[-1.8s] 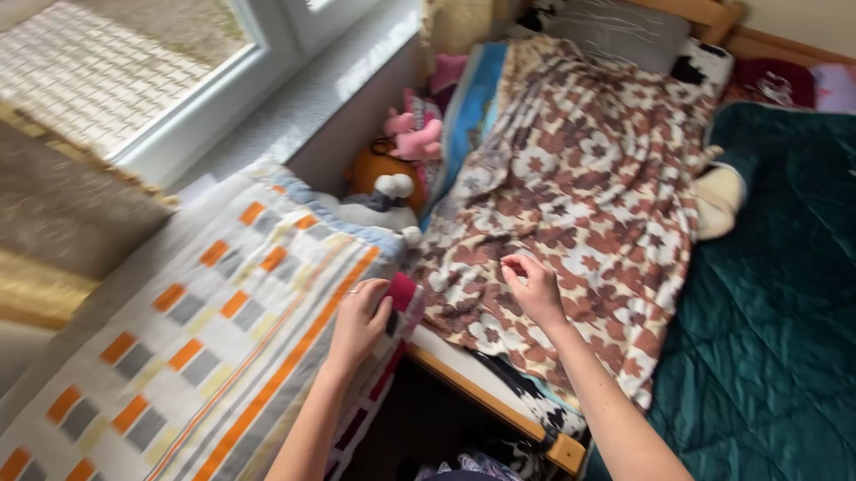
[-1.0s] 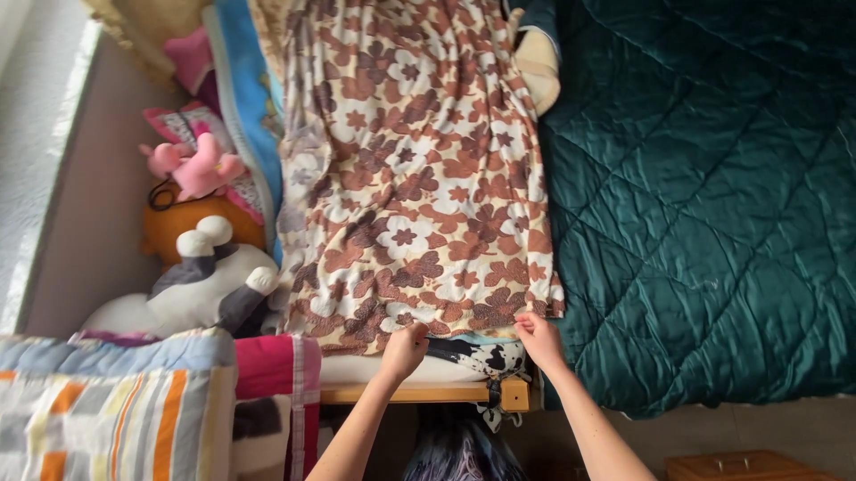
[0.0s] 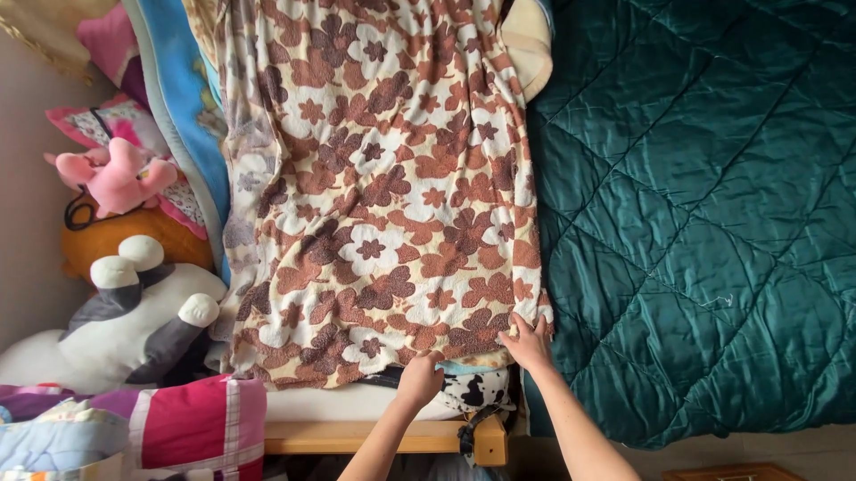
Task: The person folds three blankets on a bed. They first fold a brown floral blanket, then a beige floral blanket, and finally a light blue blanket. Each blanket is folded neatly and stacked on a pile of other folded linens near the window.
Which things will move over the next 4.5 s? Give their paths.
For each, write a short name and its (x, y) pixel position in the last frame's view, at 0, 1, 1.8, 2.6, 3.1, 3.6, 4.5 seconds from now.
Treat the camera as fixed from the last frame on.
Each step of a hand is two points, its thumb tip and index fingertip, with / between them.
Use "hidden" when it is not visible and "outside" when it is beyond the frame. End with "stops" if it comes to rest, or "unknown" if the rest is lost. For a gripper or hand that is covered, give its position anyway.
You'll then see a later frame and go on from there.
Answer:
brown floral blanket: (381, 180) (374, 184) (323, 204) (323, 211) (368, 197) (387, 192) (413, 266)
left hand: (435, 370)/(443, 360) (511, 358)/(491, 315) (469, 323)/(476, 311) (409, 326)/(398, 309) (256, 325)/(259, 314) (228, 347)/(226, 331) (234, 448)/(238, 446)
right hand: (499, 330)/(514, 312) (503, 314)/(505, 312) (478, 362)/(455, 311) (503, 345)/(500, 328) (621, 362)/(637, 324) (685, 286)/(649, 257) (675, 382)/(660, 384)

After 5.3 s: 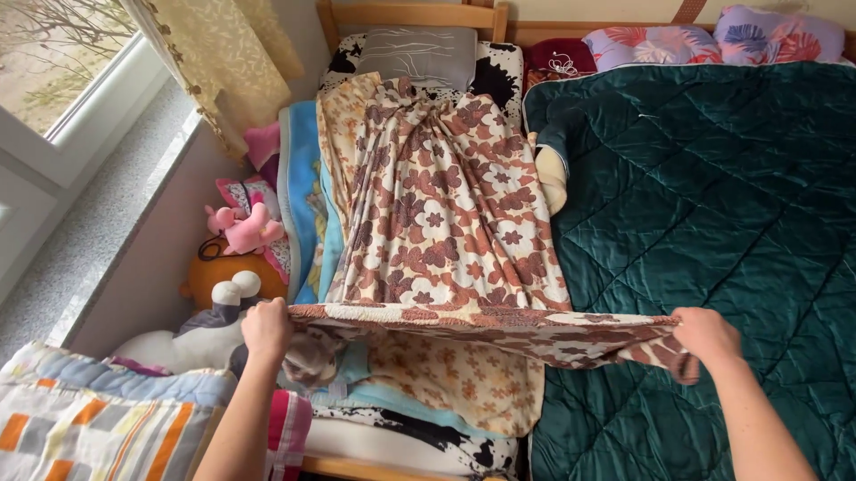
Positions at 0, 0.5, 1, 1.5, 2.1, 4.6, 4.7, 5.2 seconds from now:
brown floral blanket: (448, 240) (439, 226) (434, 213) (445, 167) (446, 188) (427, 220) (433, 205) (411, 170)
left hand: (276, 316)/(277, 318) (257, 288)/(256, 288) (304, 209)/(316, 216) (395, 176)/(368, 144) (455, 230)/(459, 230) unknown
right hand: (685, 328)/(672, 325) (670, 331)/(661, 318) (600, 269)/(598, 259) (500, 190)/(505, 183) (551, 264)/(556, 261) (524, 216)/(527, 219) (519, 206)/(523, 208) (451, 182)/(444, 188)

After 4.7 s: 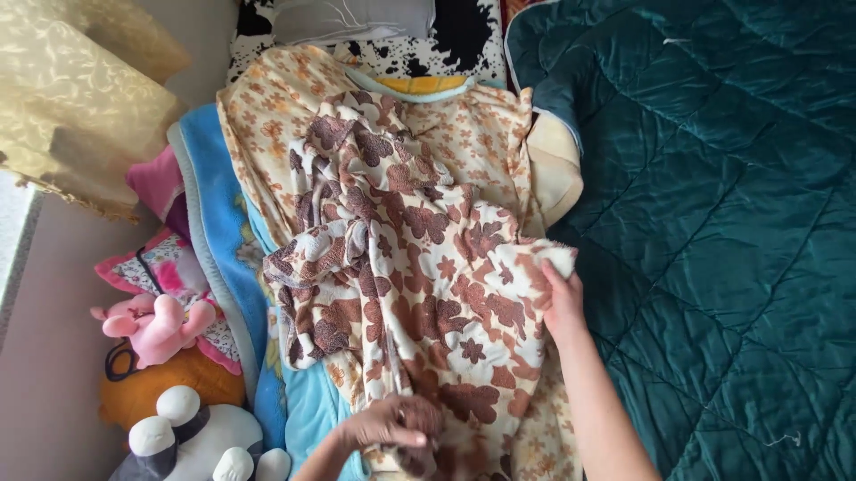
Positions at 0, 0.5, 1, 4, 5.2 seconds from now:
brown floral blanket: (415, 281) (364, 348) outside (542, 345) (482, 373)
left hand: (435, 449)/(440, 422) (453, 449)/(462, 428) outside outside (274, 221)/(279, 214)
right hand: (540, 258)/(544, 255) (442, 350)/(431, 356) outside unknown

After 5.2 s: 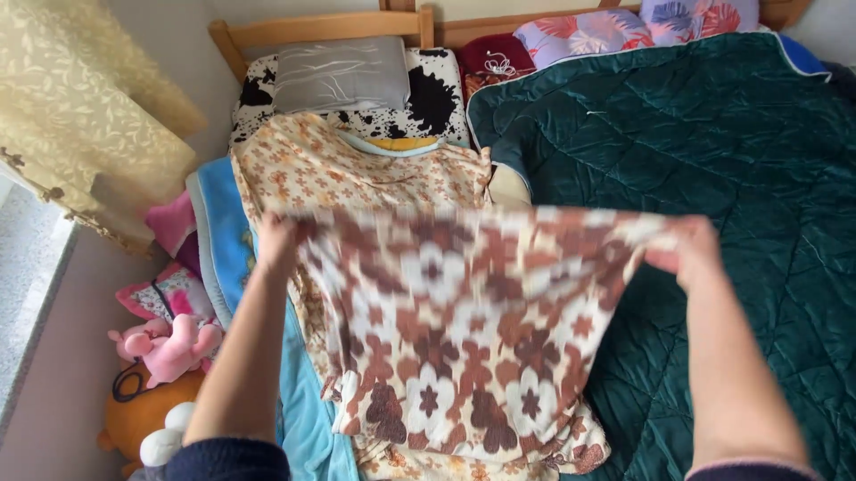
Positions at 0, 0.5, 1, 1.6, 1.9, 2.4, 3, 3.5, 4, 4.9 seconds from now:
brown floral blanket: (461, 334) (474, 310) (499, 264) (486, 424) (497, 353) (494, 312) (489, 294) (480, 303) (478, 312) (485, 291)

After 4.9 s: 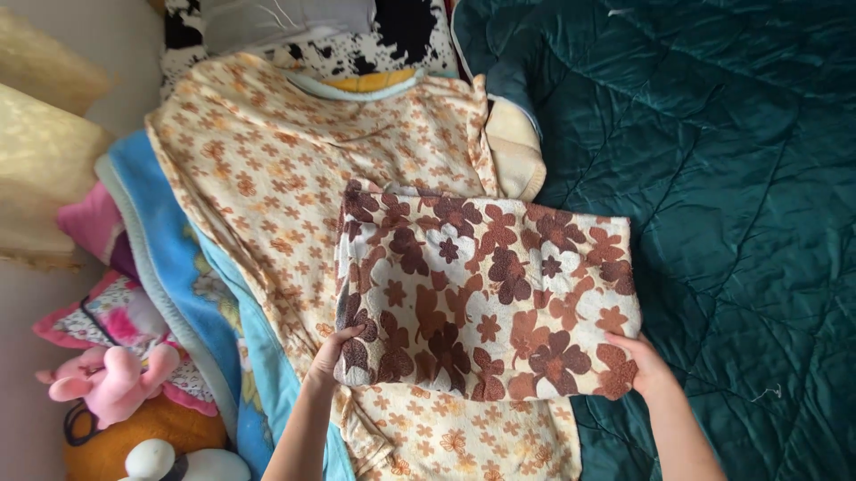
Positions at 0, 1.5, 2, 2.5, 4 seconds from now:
brown floral blanket: (481, 297) outside hidden hidden outside

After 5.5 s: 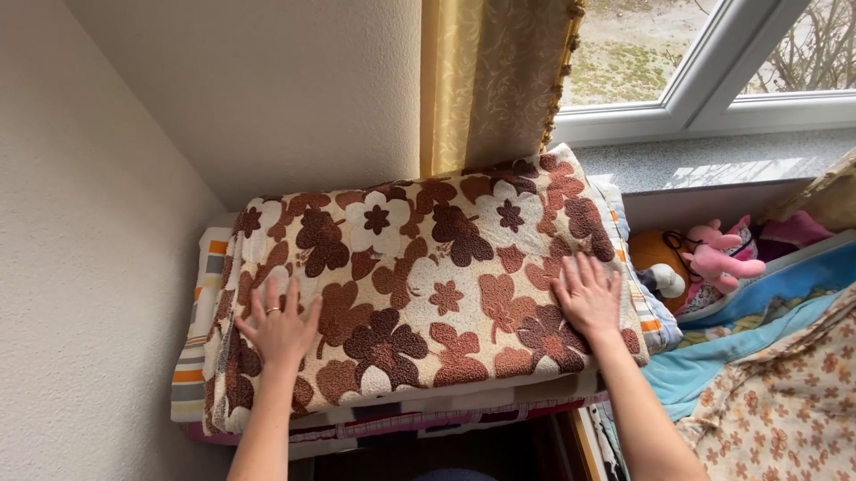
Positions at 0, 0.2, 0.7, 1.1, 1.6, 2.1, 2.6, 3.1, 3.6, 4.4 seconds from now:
brown floral blanket: (421, 281) (428, 279) (431, 293) (439, 298) (447, 302) (451, 295) (446, 277) (441, 269) (435, 270) (396, 272)
left hand: (319, 296)/(294, 282) (300, 289)/(272, 278) (415, 228)/(409, 210) (360, 223)/(347, 206) (303, 226)/(279, 220) (304, 259)/(281, 242) (252, 367)/(241, 351) (234, 411)/(236, 413) (227, 422)/(219, 414) (361, 437)/(352, 437)
right hand: (550, 279)/(563, 260) (566, 264)/(586, 247) (430, 229)/(431, 205) (495, 204)/(502, 186) (545, 191)/(568, 186) (528, 230)/(543, 214) (574, 298)/(586, 273) (594, 312)/(608, 288) (621, 307)/(636, 296) (664, 387)/(669, 378)

